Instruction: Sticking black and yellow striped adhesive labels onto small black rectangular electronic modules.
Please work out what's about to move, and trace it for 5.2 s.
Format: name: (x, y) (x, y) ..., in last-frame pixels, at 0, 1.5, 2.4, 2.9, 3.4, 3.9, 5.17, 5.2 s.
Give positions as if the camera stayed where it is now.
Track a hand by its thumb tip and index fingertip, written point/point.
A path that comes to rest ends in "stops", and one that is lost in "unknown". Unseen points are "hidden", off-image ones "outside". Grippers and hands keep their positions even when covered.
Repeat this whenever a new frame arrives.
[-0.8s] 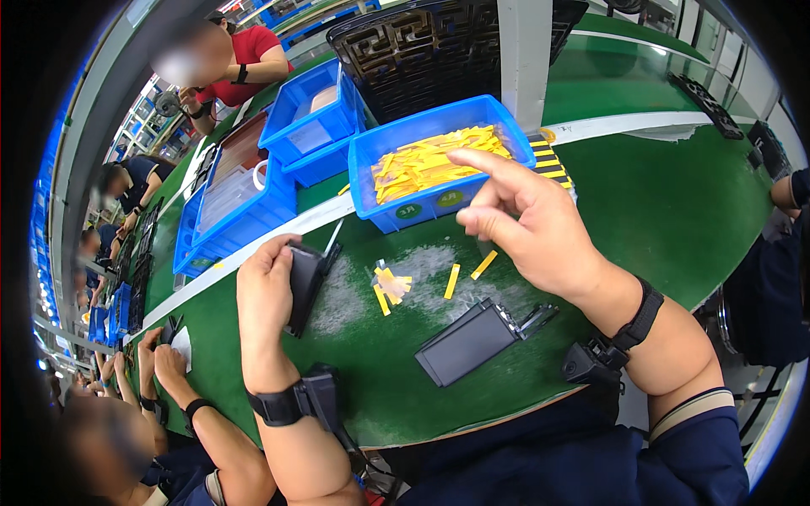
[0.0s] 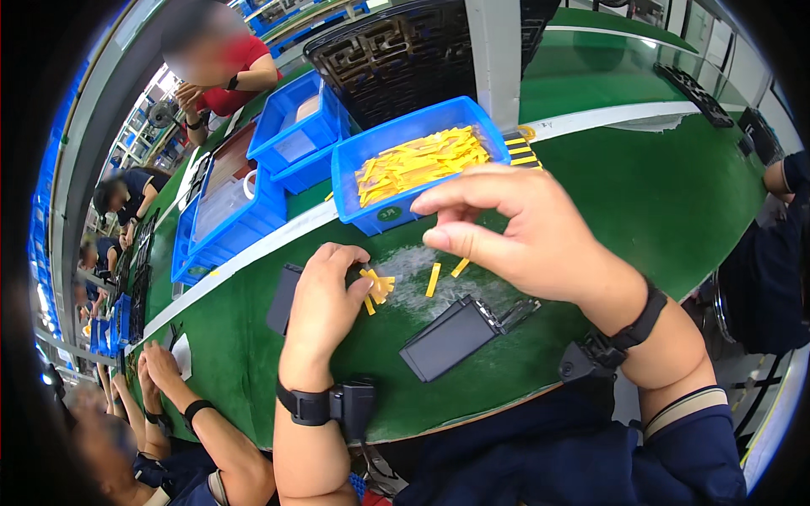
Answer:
stack of black modules: hidden hidden (719, 173) (680, 190) (367, 237) (401, 265) (380, 261) (377, 263)
left hand: (357, 280)/(355, 257) (312, 341)/(319, 328) (369, 170)/(372, 134) (384, 168)/(384, 126) (374, 318)/(411, 226) (405, 315)/(442, 274) (367, 292)/(394, 243) (366, 291)/(392, 243)
right hand: (435, 239)/(430, 215) (731, 138)/(749, 147) (724, 192)/(727, 162) (685, 214)/(682, 177) (405, 310)/(377, 206) (405, 326)/(373, 202) (413, 275)/(388, 190) (412, 277)/(390, 188)

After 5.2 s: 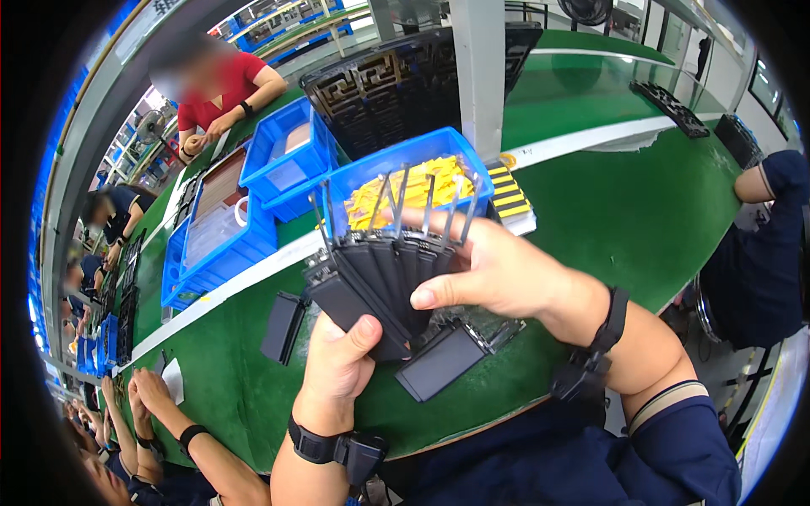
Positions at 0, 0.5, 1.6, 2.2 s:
stack of black modules: (377, 291) (429, 342) (428, 366) (428, 366)
black and yellow striped label sheet: (508, 192) (508, 192) (495, 142) (420, 242)
left hand: (370, 318)/(388, 271) (446, 365)/(424, 341) (403, 303)/(391, 270) (395, 293)/(380, 263)
right hand: (411, 304)/(386, 220) (483, 158)/(485, 137) (506, 159)/(522, 159) (414, 261)/(422, 265)

